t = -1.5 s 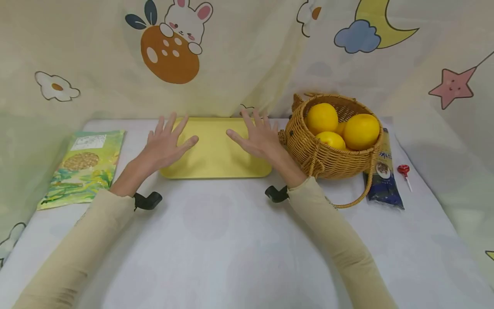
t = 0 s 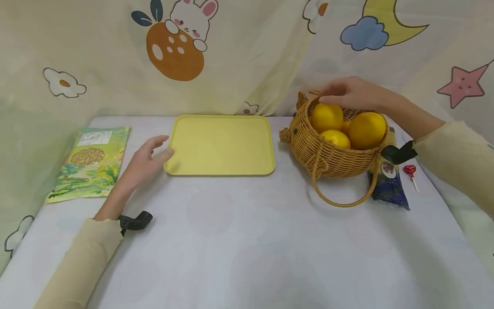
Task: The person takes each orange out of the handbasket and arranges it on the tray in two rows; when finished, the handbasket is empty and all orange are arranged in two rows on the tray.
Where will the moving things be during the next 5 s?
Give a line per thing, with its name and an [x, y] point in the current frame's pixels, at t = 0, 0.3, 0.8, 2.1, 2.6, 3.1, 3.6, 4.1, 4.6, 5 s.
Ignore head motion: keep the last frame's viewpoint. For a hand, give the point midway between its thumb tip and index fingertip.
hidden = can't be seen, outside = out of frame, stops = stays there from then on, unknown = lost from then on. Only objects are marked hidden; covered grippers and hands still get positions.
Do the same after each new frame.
yellow-orange citrus fruit: [326, 118] [326, 118] [327, 116] [335, 109] [318, 87] [270, 94] [224, 112] [204, 118] [188, 118] [186, 119]
right hand: [322, 96] [323, 99] [321, 106] [326, 102] [313, 81] [261, 85] [219, 101] [201, 112] [185, 109] [184, 108]

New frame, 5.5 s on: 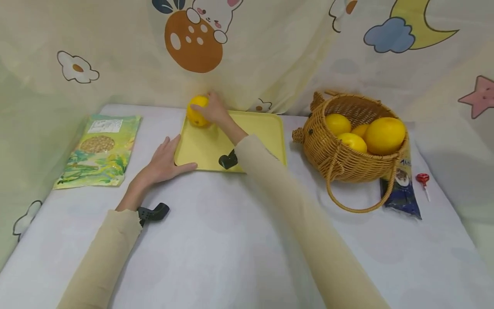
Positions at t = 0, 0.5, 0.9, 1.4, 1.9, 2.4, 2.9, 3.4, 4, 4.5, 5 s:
yellow-orange citrus fruit: [385, 136] [385, 136] [385, 136] [385, 136] [385, 136] [385, 136] [385, 136] [378, 135] [376, 134] [356, 86] [283, 76]
right hand: [199, 99] [258, 124] [323, 136] [353, 135] [392, 111] [387, 108] [378, 115] [357, 126] [364, 128] [346, 78] [275, 68]

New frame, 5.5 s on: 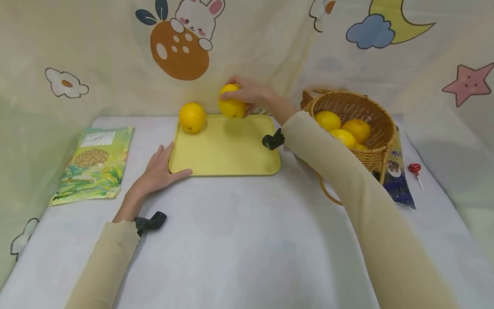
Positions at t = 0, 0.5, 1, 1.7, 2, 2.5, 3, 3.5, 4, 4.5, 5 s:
yellow-orange citrus fruit: [232, 101] [219, 116] [216, 116] [212, 116] [220, 116] stops
right hand: [224, 92] [212, 106] [210, 105] [210, 102] [208, 102] [253, 128] [277, 123] [312, 97] [331, 105] [328, 109] [323, 112]

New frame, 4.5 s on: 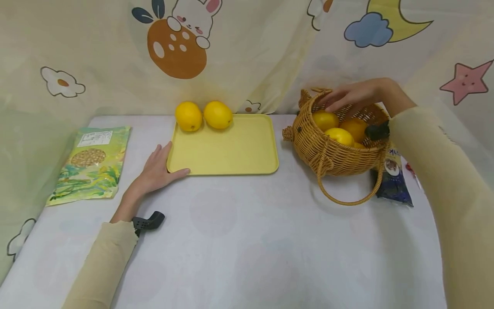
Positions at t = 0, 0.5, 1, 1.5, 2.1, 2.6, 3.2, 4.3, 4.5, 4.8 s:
yellow-orange citrus fruit: [325, 122] [325, 122] [325, 124] [325, 122] [325, 123] [325, 123] [328, 118] [309, 63] [290, 64] [270, 86]
right hand: [326, 107] [321, 111] [319, 117] [319, 119] [318, 119] [317, 118] [321, 117] [313, 48] [291, 50] [266, 70]

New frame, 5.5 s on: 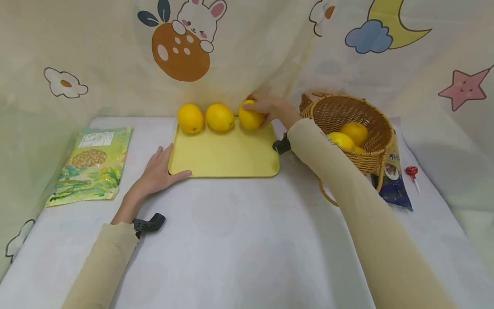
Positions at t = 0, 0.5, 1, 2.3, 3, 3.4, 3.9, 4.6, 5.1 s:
yellow-orange citrus fruit: [252, 115] [246, 118] [242, 121] stops
right hand: [245, 102] [241, 106] [237, 109] [245, 101] [301, 133] [316, 128] [342, 97] [340, 114] [337, 124]

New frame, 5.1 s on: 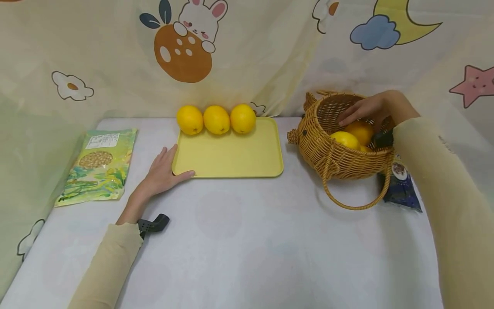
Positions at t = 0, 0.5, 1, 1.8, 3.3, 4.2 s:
yellow-orange citrus fruit: [359, 133] [340, 130] [340, 129] [350, 101] [274, 96] [267, 117]
right hand: [342, 123] [338, 121] [338, 121] [349, 86] [268, 83] [264, 101]

